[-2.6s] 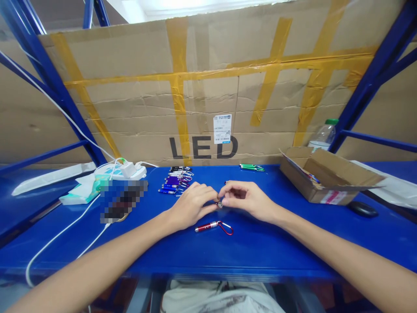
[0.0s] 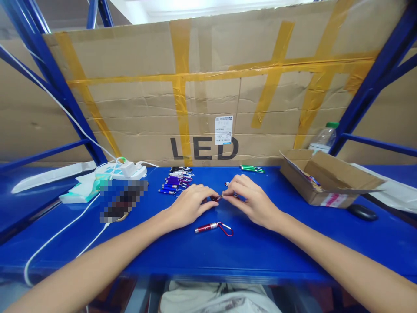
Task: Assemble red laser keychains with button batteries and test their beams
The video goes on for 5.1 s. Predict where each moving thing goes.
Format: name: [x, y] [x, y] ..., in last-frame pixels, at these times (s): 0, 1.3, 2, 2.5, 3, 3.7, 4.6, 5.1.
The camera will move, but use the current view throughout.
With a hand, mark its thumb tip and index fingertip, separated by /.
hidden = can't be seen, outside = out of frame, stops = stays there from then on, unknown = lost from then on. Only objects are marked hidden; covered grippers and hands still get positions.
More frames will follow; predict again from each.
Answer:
left hand: [218, 203]/[218, 200] [216, 203]/[218, 198] [218, 199]/[219, 195] [218, 192]/[219, 195] [222, 191]/[215, 206] [219, 204]/[214, 205] [220, 199]/[215, 202] [221, 194]/[217, 198]
right hand: [226, 195]/[225, 199] [227, 191]/[227, 196] [227, 190]/[228, 191] [227, 190]/[226, 190] [230, 201]/[216, 198] [226, 204]/[229, 197] [222, 196]/[227, 202] [226, 195]/[229, 202]

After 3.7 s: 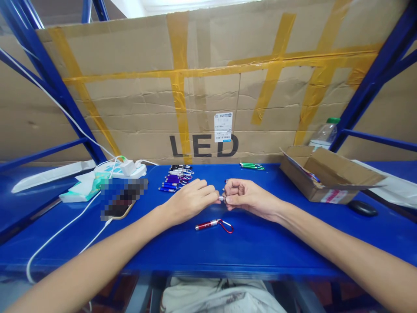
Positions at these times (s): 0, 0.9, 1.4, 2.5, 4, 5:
red laser keychain with carabiner: [218, 198] [214, 196] [211, 193] [211, 197] [212, 190] [211, 187]
left hand: [219, 201]/[214, 203] [220, 197]/[216, 200] [221, 191]/[217, 196] [217, 199]/[211, 200] [218, 193]/[220, 189] [215, 188]/[216, 188]
right hand: [226, 202]/[229, 195] [222, 194]/[227, 199] [226, 192]/[229, 199] [229, 201]/[229, 200] [223, 188]/[226, 197] [222, 189]/[227, 200]

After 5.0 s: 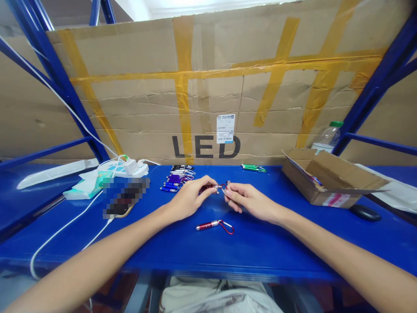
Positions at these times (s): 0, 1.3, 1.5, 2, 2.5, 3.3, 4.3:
red laser keychain with carabiner: [212, 188] [216, 218] stops
left hand: [217, 189]/[217, 188] [213, 192]/[219, 190] [215, 195]/[216, 191] [219, 198]/[216, 195] [222, 205]/[219, 203] [220, 201]/[219, 201] [217, 200]/[218, 199]
right hand: [224, 189]/[228, 201] [229, 201]/[231, 203] [229, 202]/[228, 203] [228, 196]/[229, 198] [226, 197]/[225, 200] [227, 197]/[224, 197] [233, 197]/[231, 200]

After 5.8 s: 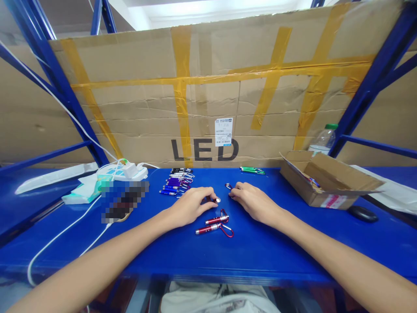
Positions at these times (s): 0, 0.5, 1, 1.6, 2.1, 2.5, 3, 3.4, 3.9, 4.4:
left hand: [217, 204]/[216, 203] [218, 206]/[216, 203] [218, 205]/[218, 204] [218, 204]/[219, 202] [218, 204]/[219, 202] [219, 205]/[220, 202] [218, 195]/[221, 198] [219, 187]/[214, 206] [221, 192]/[214, 211] [220, 192]/[216, 205]
right hand: [235, 196]/[232, 201] [226, 196]/[225, 199] [228, 192]/[224, 193] [233, 192]/[227, 192] [235, 194]/[226, 195] [229, 192]/[226, 194] [227, 192]/[228, 194] [229, 194]/[227, 198] [230, 199]/[223, 204] [229, 195]/[225, 199]

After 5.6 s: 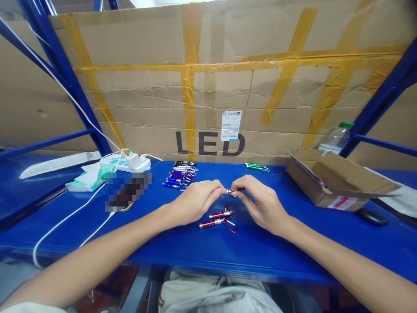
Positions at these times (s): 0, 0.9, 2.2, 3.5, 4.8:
red laser keychain with carabiner: [223, 192] [223, 195] [220, 191] [216, 188] [219, 191]
left hand: [224, 189]/[223, 198] [230, 188]/[222, 206] [227, 194]/[224, 196] [222, 186]/[219, 190] [227, 194]/[222, 195]
right hand: [236, 190]/[232, 195] [240, 197]/[227, 196] [229, 187]/[234, 197] [235, 199]/[240, 199] [231, 188]/[231, 193]

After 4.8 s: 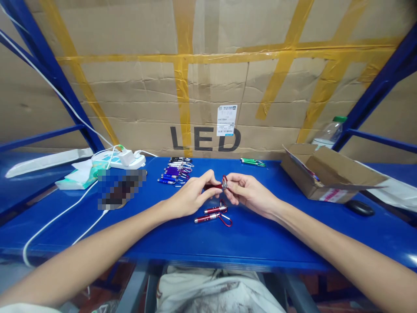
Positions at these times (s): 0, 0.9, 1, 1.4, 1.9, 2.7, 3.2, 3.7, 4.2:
red laser keychain with carabiner: [214, 210] [214, 210] [214, 210] [214, 210] [216, 203] [220, 198] [214, 199] [212, 204] [212, 204]
red laser keychain with carabiner: [214, 186] [210, 180] [211, 181] [209, 196] [212, 195] [213, 192] [212, 193] [212, 197] [212, 187]
left hand: [222, 189]/[216, 190] [218, 180]/[215, 183] [217, 181]/[214, 183] [213, 191]/[210, 194] [216, 194]/[215, 198] [214, 198]/[212, 195] [210, 199]/[208, 200] [213, 197]/[211, 196] [212, 190]/[209, 188]
right hand: [226, 182]/[225, 188] [225, 181]/[224, 187] [227, 177]/[225, 177] [223, 189]/[224, 192] [221, 211]/[223, 206] [223, 191]/[225, 197] [232, 188]/[229, 193] [223, 195]/[218, 197] [228, 182]/[226, 185]

